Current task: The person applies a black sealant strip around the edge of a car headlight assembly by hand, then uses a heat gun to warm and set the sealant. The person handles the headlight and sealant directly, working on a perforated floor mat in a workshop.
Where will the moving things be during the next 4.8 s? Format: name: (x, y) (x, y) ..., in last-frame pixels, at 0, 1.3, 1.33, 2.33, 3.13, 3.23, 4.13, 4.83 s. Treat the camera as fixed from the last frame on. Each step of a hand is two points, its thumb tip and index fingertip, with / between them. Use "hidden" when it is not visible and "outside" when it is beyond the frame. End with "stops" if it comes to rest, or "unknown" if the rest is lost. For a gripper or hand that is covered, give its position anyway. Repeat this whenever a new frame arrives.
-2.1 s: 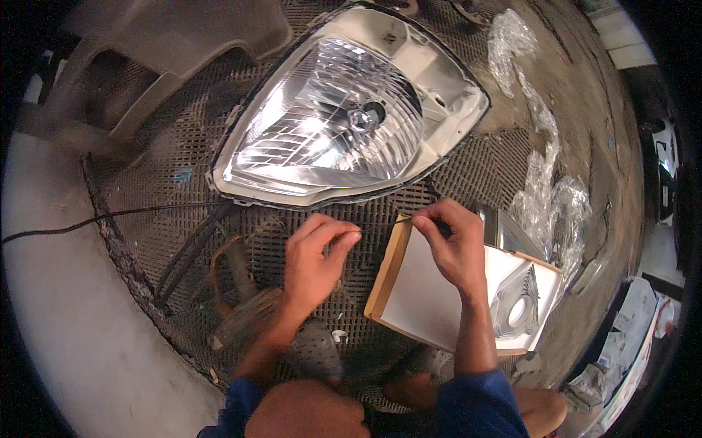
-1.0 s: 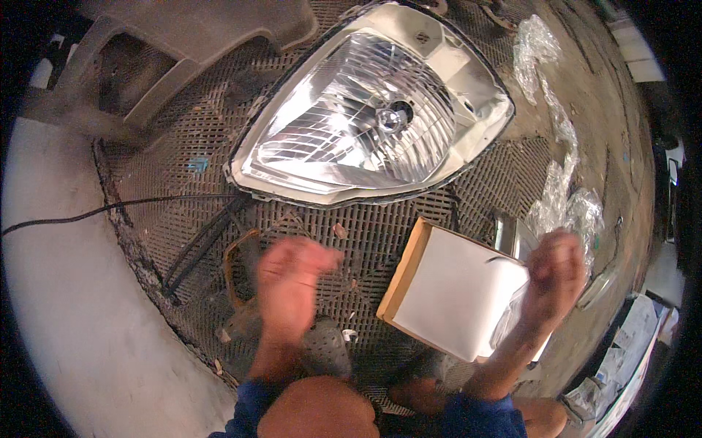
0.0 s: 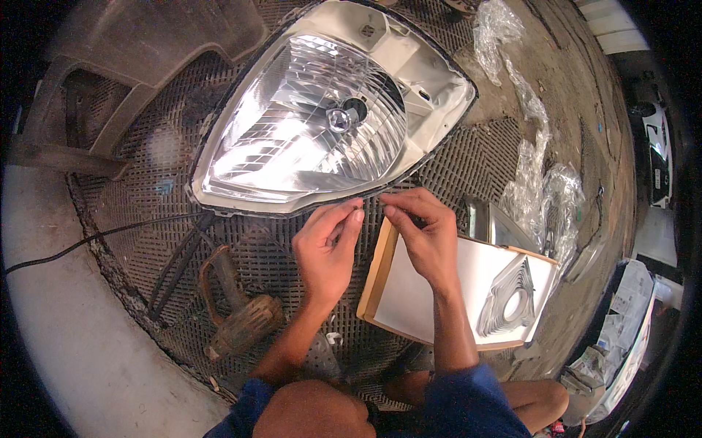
left hand: (358, 216)/(354, 200) (348, 215)/(350, 202) (348, 216)/(350, 202) (348, 205)/(345, 199) (362, 205)/(362, 197) (357, 207)/(361, 198) (363, 208)/(372, 194) (360, 205)/(368, 195)
right hand: (390, 211)/(386, 196) (382, 201)/(383, 192) (382, 200)/(383, 192) (381, 196)/(386, 190) (384, 194)/(389, 190) (384, 194)/(390, 189) (390, 189)/(397, 185) (389, 207)/(388, 185)

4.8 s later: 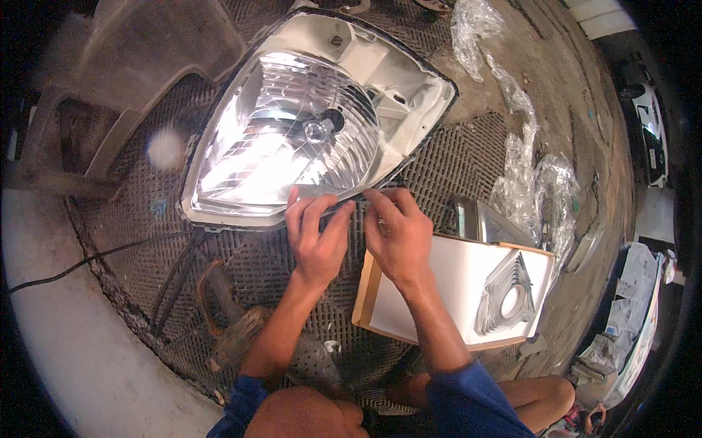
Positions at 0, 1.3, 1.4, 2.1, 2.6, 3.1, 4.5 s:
short black sealant strip: (358, 198) (352, 240) (351, 229) (361, 194) (358, 196) (362, 194) (370, 189)
left hand: (345, 213)/(351, 203) (338, 243)/(336, 236) (332, 233)/(329, 226) (350, 210)/(349, 201) (337, 216)/(344, 201) (343, 209)/(351, 200) (353, 205)/(363, 194)
right hand: (372, 212)/(370, 191) (363, 242)/(368, 233) (371, 228)/(376, 221) (373, 195)/(379, 188) (372, 192)/(384, 186) (372, 193)/(380, 190) (379, 192)/(379, 183)

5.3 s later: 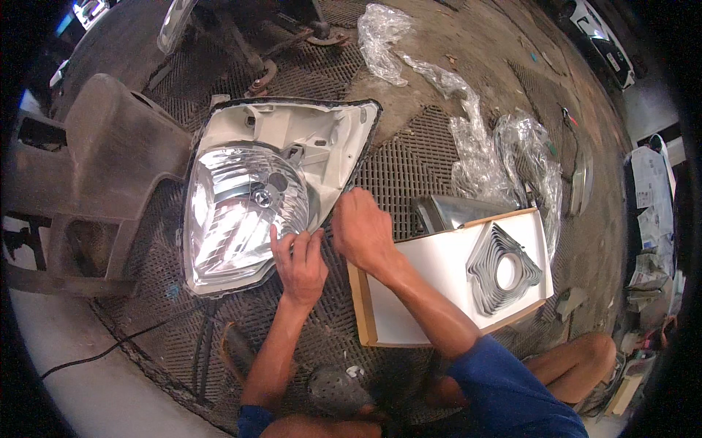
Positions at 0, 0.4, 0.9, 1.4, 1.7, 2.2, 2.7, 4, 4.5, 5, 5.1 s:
short black sealant strip: (330, 217) (462, 135) (383, 252) (358, 288) (348, 306) (337, 315) (327, 318) (379, 184) (359, 163) stops
left hand: (316, 245)/(319, 231) (319, 248)/(323, 234) (323, 246)/(319, 225) (333, 262)/(327, 241) (342, 307)/(343, 301) (327, 316)/(328, 314) (328, 324)/(319, 314) (371, 207)/(368, 207) (356, 186)/(355, 189) (355, 189)/(350, 183) (356, 192)/(350, 180)
right hand: (341, 212)/(347, 207) (458, 138)/(458, 143) (385, 257)/(385, 253) (361, 295)/(361, 287) (354, 311)/(351, 302) (344, 314)/(342, 303) (336, 320)/(327, 308) (381, 167)/(387, 165) (368, 153)/(372, 153) stops

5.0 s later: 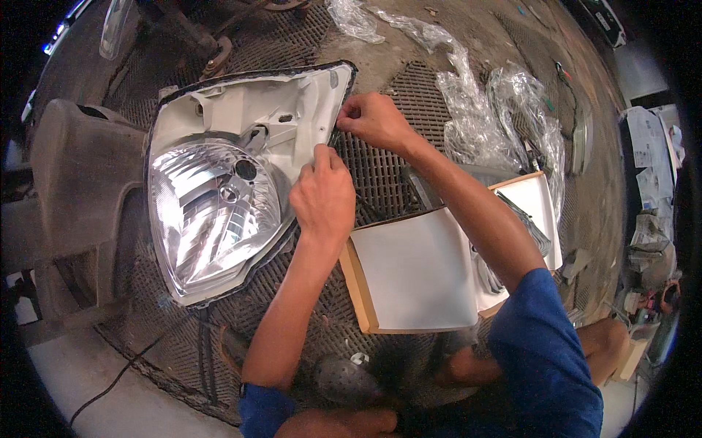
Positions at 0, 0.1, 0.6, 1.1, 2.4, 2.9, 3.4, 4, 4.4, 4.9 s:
short black sealant strip: (333, 136) (333, 136) (331, 139) (331, 143) (329, 140) (331, 132) (330, 130) (334, 125) (335, 121) (342, 106)
left hand: (334, 164)/(329, 158) (337, 167)/(328, 154) (334, 170)/(326, 157) (331, 173)/(326, 156) (326, 175)/(330, 150) (331, 167)/(332, 143) (337, 164)/(327, 142) (350, 157)/(333, 131) (341, 142)/(333, 134) (340, 144)/(336, 137)
right hand: (342, 122)/(346, 119) (341, 121)/(345, 118) (340, 119)/(344, 116) (333, 138)/(339, 125) (334, 128)/(338, 120) (337, 128)/(343, 119) (336, 124)/(337, 116) (340, 121)/(341, 116) (336, 121)/(346, 111) (354, 93)/(359, 86)

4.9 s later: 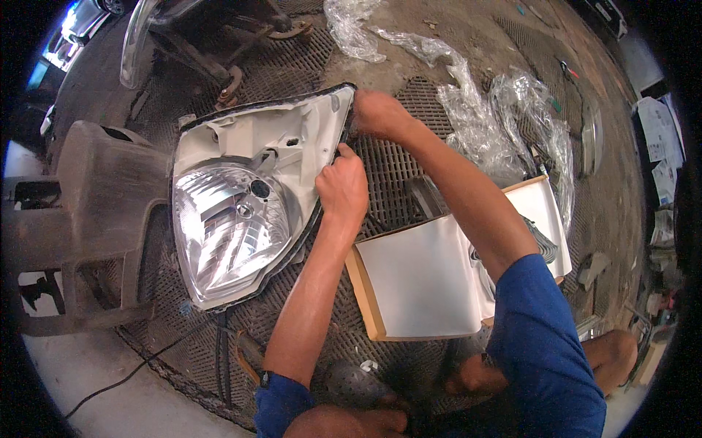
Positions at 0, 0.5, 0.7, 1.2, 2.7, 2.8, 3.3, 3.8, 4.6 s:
short black sealant strip: (348, 127) (343, 135) (344, 134) (379, 81) (344, 150) (344, 146) (342, 142) (349, 140) (350, 137)
left hand: (346, 162)/(342, 156) (358, 170)/(341, 145) (361, 169)/(341, 144) (353, 166)/(340, 142) (346, 167)/(341, 164) (342, 160)/(337, 163) (336, 154)/(331, 151) (347, 150)/(342, 142) (347, 143)/(339, 128)
right hand: (359, 113)/(363, 106) (349, 133)/(344, 130) (348, 134)/(349, 130) (382, 93)/(386, 86) (352, 144)/(355, 137) (350, 139)/(352, 133) (351, 139)/(348, 134) (354, 138)/(353, 140) (363, 137)/(360, 135)

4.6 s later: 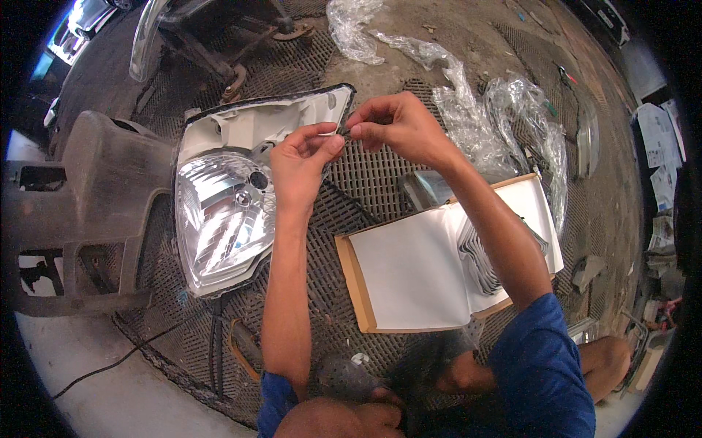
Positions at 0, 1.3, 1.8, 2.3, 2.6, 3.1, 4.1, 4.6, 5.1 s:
short black sealant strip: (343, 131) (332, 148) (333, 141) (334, 140) (334, 140) (336, 136) (339, 136) (342, 122) (412, 92)
left hand: (340, 137)/(334, 124) (329, 166)/(322, 153) (337, 169)/(328, 144) (328, 164)/(336, 144) (329, 165)/(335, 145) (331, 156)/(336, 138) (333, 164)/(336, 139) (335, 168)/(336, 141) (341, 148)/(337, 132)
right hand: (355, 132)/(354, 130) (338, 135)/(338, 131) (338, 136)/(340, 133) (338, 135)/(340, 131) (337, 134)/(342, 131) (341, 137)/(343, 133) (346, 141)/(340, 133) (347, 125)/(354, 118) (411, 93)/(420, 93)

